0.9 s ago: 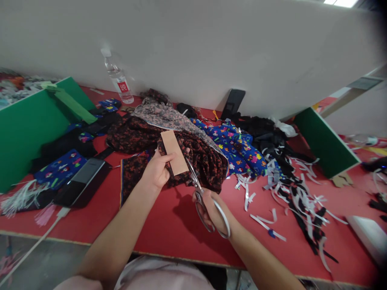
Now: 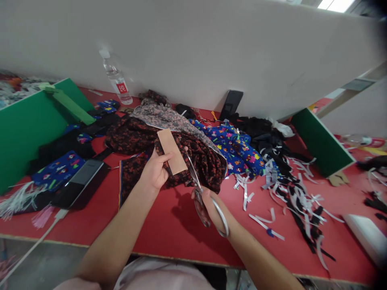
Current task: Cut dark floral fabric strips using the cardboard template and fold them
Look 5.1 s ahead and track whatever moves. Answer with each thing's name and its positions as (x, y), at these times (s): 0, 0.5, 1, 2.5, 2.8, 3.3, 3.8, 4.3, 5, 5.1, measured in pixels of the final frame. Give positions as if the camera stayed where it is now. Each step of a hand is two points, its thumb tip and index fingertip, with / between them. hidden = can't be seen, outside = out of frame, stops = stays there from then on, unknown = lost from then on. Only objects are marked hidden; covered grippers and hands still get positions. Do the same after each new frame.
rectangular cardboard template: (172, 151) (173, 152) (173, 152) (174, 153) (175, 153) (175, 153) (177, 154) (178, 155) stops
left hand: (175, 154)/(168, 137) (176, 154)/(171, 137) (176, 154)/(169, 137) (178, 155)/(173, 138) (178, 155)/(172, 138) (178, 155)/(173, 138) (181, 157)/(174, 138) (181, 157)/(176, 140) stops

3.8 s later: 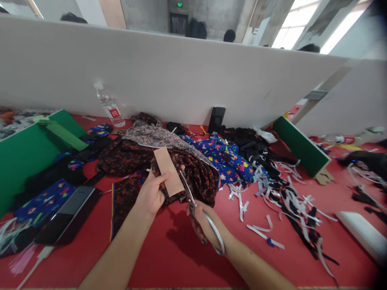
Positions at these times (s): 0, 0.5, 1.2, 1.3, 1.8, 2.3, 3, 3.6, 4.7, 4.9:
rectangular cardboard template: (169, 172) (169, 172) (172, 173) (172, 173) (170, 173) (169, 173) (172, 176) (174, 176) stops
large dark floral fabric: (174, 159) (174, 159) (176, 159) (176, 159) (175, 159) (174, 159) (177, 159) (177, 158) (158, 157) (158, 157)
left hand: (172, 174)/(165, 156) (172, 174)/(167, 157) (175, 175)/(169, 159) (174, 175)/(169, 159) (172, 174)/(164, 158) (172, 174)/(164, 159) (175, 177)/(169, 162) (176, 178)/(170, 163) (179, 179)/(173, 164) (179, 179)/(173, 164)

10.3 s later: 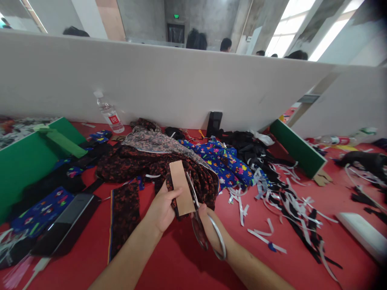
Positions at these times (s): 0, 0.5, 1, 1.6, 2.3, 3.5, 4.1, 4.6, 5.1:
rectangular cardboard template: (182, 188) (183, 188) (185, 191) (182, 188) (189, 194) (193, 199) (184, 191) (187, 179) (191, 180)
large metal scissors: (198, 208) (199, 208) (200, 206) (200, 203) (210, 194) (211, 199) (209, 199) (201, 209) (205, 207)
large dark floral fabric: (158, 162) (159, 162) (160, 161) (159, 161) (161, 163) (163, 163) (163, 162) (165, 156) (168, 157)
left hand: (185, 189)/(181, 175) (186, 189)/(181, 174) (189, 191)/(182, 175) (184, 188)/(179, 174) (193, 195)/(189, 180) (189, 187)/(197, 190) (184, 175)/(183, 171) (190, 161)/(190, 157) (196, 162)/(192, 155)
right hand: (202, 203)/(191, 217) (202, 203)/(192, 217) (203, 202)/(194, 221) (196, 202)/(193, 213) (195, 204)/(200, 196) (198, 207)/(200, 198) (201, 202)/(198, 202) (202, 212)/(194, 217) unknown

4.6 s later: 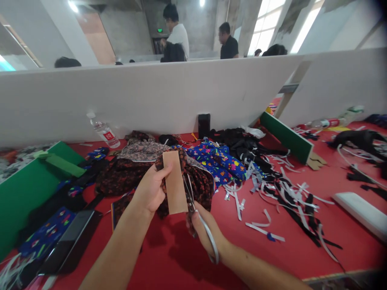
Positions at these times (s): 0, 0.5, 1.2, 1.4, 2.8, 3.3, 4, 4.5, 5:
rectangular cardboard template: (175, 182) (177, 182) (189, 191) (189, 191) (186, 190) (186, 190) (187, 191) (187, 192) (189, 193)
large metal scissors: (193, 209) (196, 207) (202, 204) stops
large dark floral fabric: (151, 164) (152, 164) (157, 168) stops
left hand: (175, 165)/(176, 161) (179, 165)/(177, 159) (192, 173)/(188, 168) (192, 173)/(189, 167) (189, 171)/(185, 166) (188, 170)/(185, 166) (190, 172)/(187, 169) (191, 173)/(188, 169) (193, 174)/(190, 171)

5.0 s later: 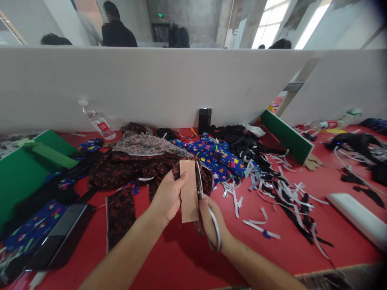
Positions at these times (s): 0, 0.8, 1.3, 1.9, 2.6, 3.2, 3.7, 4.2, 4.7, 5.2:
left hand: (194, 171)/(191, 167) (196, 173)/(193, 169) (197, 174)/(194, 170) (198, 176)/(197, 171) stops

